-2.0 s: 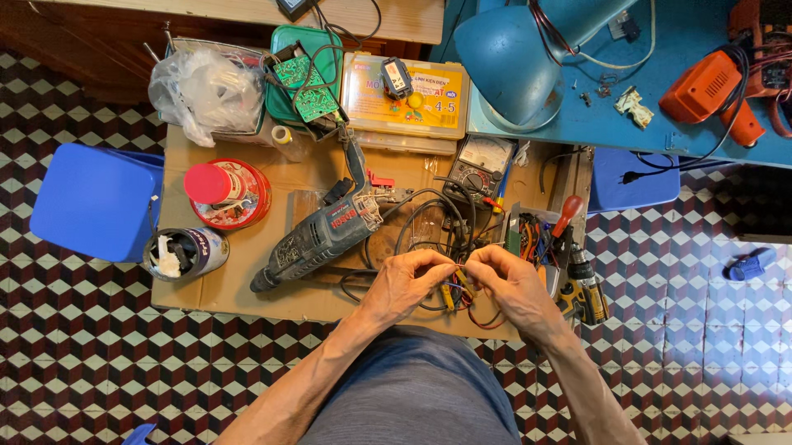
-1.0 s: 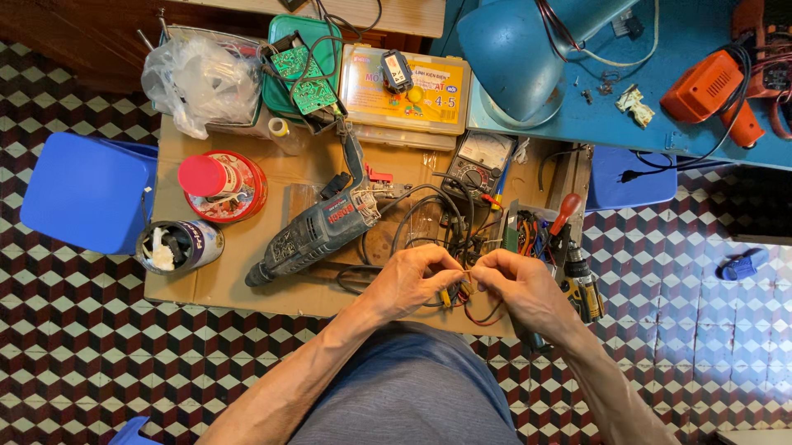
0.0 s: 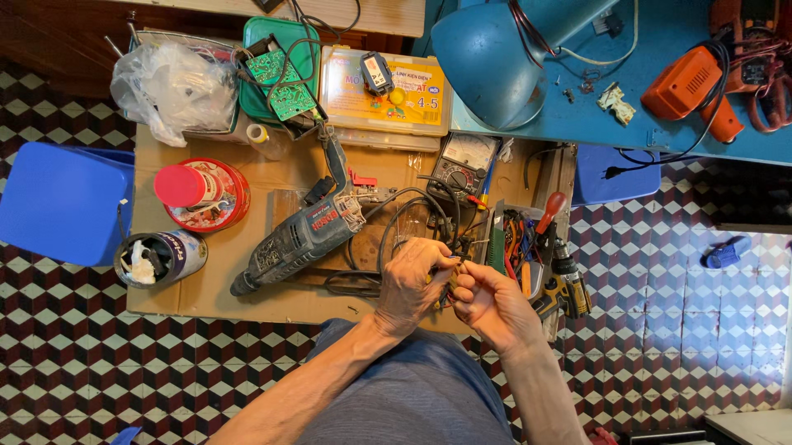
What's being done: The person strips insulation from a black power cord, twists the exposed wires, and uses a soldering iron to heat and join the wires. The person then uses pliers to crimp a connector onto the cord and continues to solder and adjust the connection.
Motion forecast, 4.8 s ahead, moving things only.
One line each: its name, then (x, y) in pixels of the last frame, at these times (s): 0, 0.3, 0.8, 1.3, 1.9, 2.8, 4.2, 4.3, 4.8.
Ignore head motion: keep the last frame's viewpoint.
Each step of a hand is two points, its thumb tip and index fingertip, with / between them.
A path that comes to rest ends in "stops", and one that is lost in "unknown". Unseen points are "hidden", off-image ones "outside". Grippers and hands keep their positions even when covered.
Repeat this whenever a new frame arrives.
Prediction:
black power cord: (437, 209) (437, 209) (437, 208) (434, 206) (433, 206) (430, 204) (407, 255) (403, 271) (421, 312)
left hand: (453, 264)/(444, 261) (453, 260)/(441, 255) (452, 257)/(442, 254) (456, 259)/(444, 255) (455, 259)/(457, 251) (453, 262)/(455, 252) (408, 253)/(392, 225) (406, 255)/(396, 227) (404, 248)/(402, 218)
right hand: (474, 262)/(470, 269) (471, 256)/(461, 263) (464, 264)/(468, 253) (465, 256)/(472, 253) (472, 255)/(477, 246) (480, 252)/(469, 249) (537, 309)/(515, 317) (599, 326)/(570, 334) (697, 317)/(663, 323)

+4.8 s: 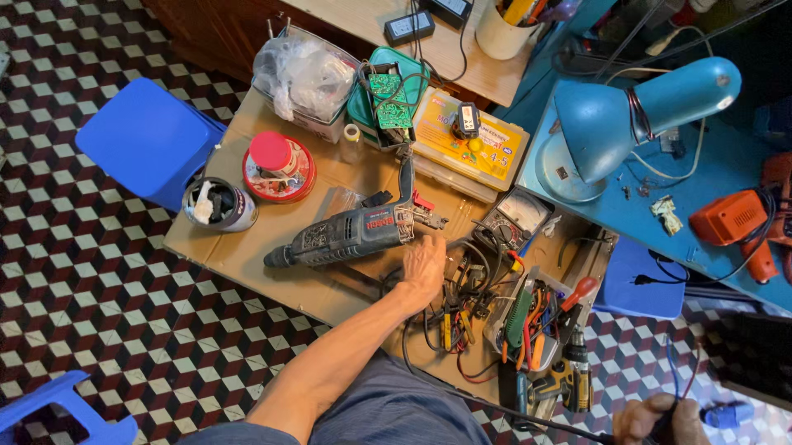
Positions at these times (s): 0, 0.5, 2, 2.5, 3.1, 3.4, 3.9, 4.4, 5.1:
black power cord: (427, 324) (455, 335) (425, 303) stops
left hand: (429, 262)/(436, 234) (431, 284)/(429, 281) (416, 226)/(422, 223) (424, 231)/(427, 224) (431, 235)/(429, 221) (432, 234)/(430, 221) (432, 236)/(421, 217) (431, 239)/(422, 219) (429, 226)/(424, 218)
right hand: (691, 413)/(657, 407) (597, 327)/(576, 334) (446, 246)/(441, 249) (448, 244)/(443, 247) (444, 244)/(440, 249) stops

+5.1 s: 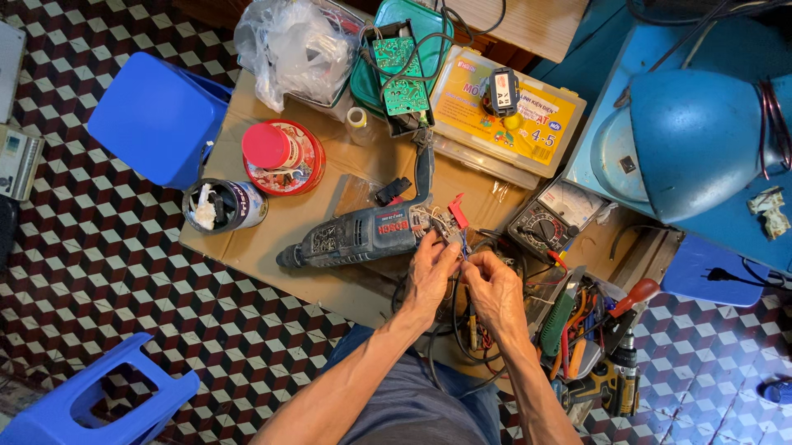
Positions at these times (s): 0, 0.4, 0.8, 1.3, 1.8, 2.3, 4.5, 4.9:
black power cord: (448, 328) (453, 325) (474, 324) (486, 330) (484, 330) (479, 305) hidden hidden
drill switch with red trigger: (453, 226) (452, 227) (452, 224) (460, 227) (459, 233) (469, 250) hidden hidden
left hand: (454, 246)/(450, 230) (452, 247)/(451, 230) (454, 244)/(449, 227) (463, 246)/(450, 226) (459, 253)/(453, 235) (468, 259)/(461, 247) unknown
right hand: (467, 265)/(465, 269) (468, 268)/(469, 261) (644, 369)/(623, 369) (617, 371)/(600, 379) (605, 357)/(594, 367) (535, 249)/(565, 199) outside outside

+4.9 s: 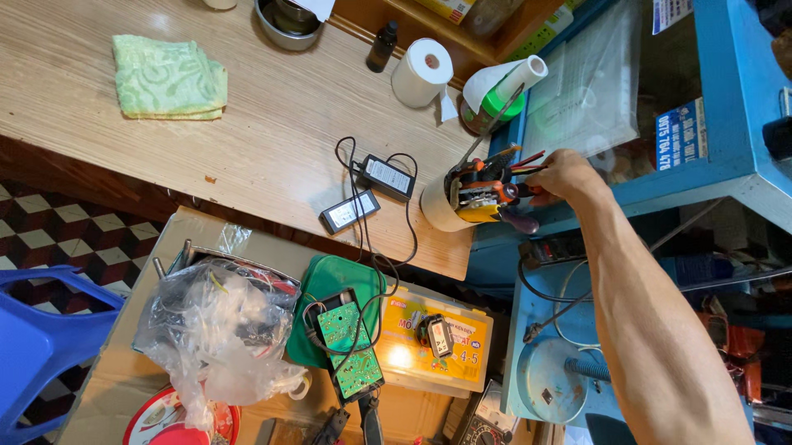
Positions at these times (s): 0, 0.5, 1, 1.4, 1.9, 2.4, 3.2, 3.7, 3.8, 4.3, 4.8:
screwdriver with dark blue and orange handle: (532, 189) (519, 211) (512, 224) (558, 260) outside outside outside outside outside outside outside
drill switch with red trigger: hidden hidden outside outside (398, 443) (393, 423) (395, 424) (393, 420) (391, 419) (395, 428) (395, 427)
right hand: (529, 182)/(535, 180) (507, 199)/(516, 205) (503, 218)/(533, 202) (575, 230)/(577, 216) outside outside outside outside outside outside outside

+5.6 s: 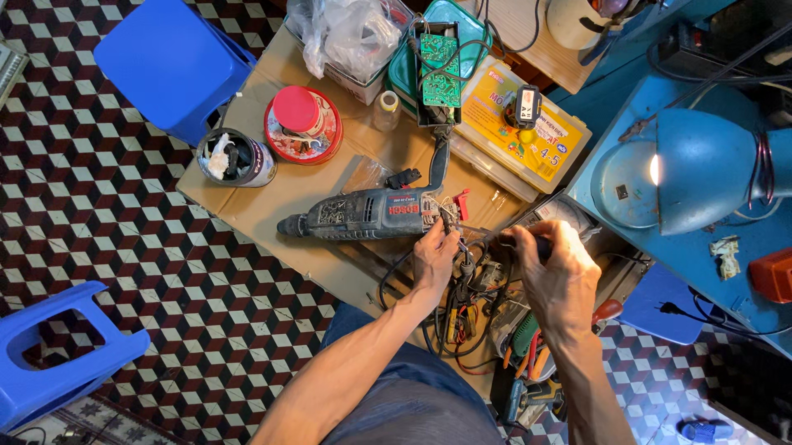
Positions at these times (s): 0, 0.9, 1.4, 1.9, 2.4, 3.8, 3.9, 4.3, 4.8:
screwdriver with dark blue and orange handle: (510, 236) (509, 240) (503, 232) (501, 236) (499, 243) (556, 335) (549, 341) (553, 331) (553, 331)
left hand: (456, 232)/(438, 216) (455, 233)/(450, 221) (454, 233)/(445, 218) (452, 233)/(443, 215) (449, 234)/(437, 217) (448, 231)/(447, 221) (448, 231)/(448, 225) (445, 233)/(448, 229) (444, 232)/(453, 224)
right hand: (517, 231)/(536, 228) (511, 237)/(529, 227) (508, 236)/(526, 224) (502, 243)/(525, 227) (497, 246)/(517, 238) (557, 356)/(562, 345) (544, 358)/(552, 351) (500, 300)/(501, 293) (454, 231)/(456, 233)

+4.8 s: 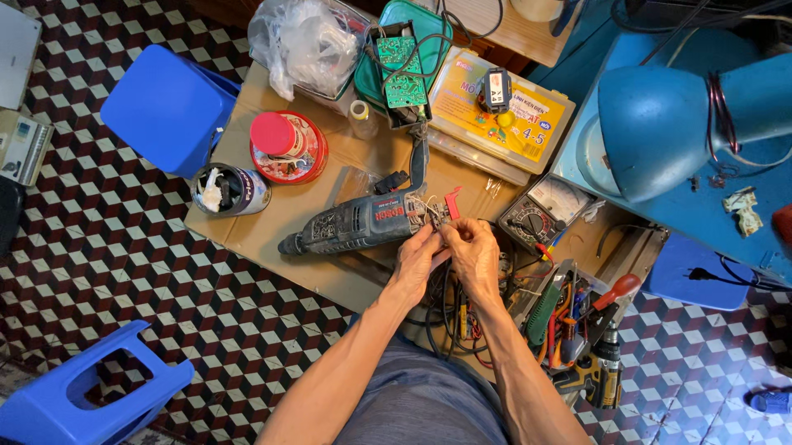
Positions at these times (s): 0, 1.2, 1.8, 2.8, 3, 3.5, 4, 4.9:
black power cord: (443, 303) (444, 293) (445, 295) (444, 296) (444, 295) (454, 296) (463, 298) (446, 306)
screwdriver with dark blue and orange handle: (570, 324) (570, 324) (570, 324) (570, 324) (570, 324) (570, 324) (584, 326) (598, 338)
right hand: (446, 229)/(450, 231) (449, 226)/(455, 235) (451, 225)/(457, 232) (448, 228)/(455, 229) (457, 247)/(465, 239) (579, 346)/(581, 348) (583, 337)/(578, 336) (616, 354)/(634, 344)

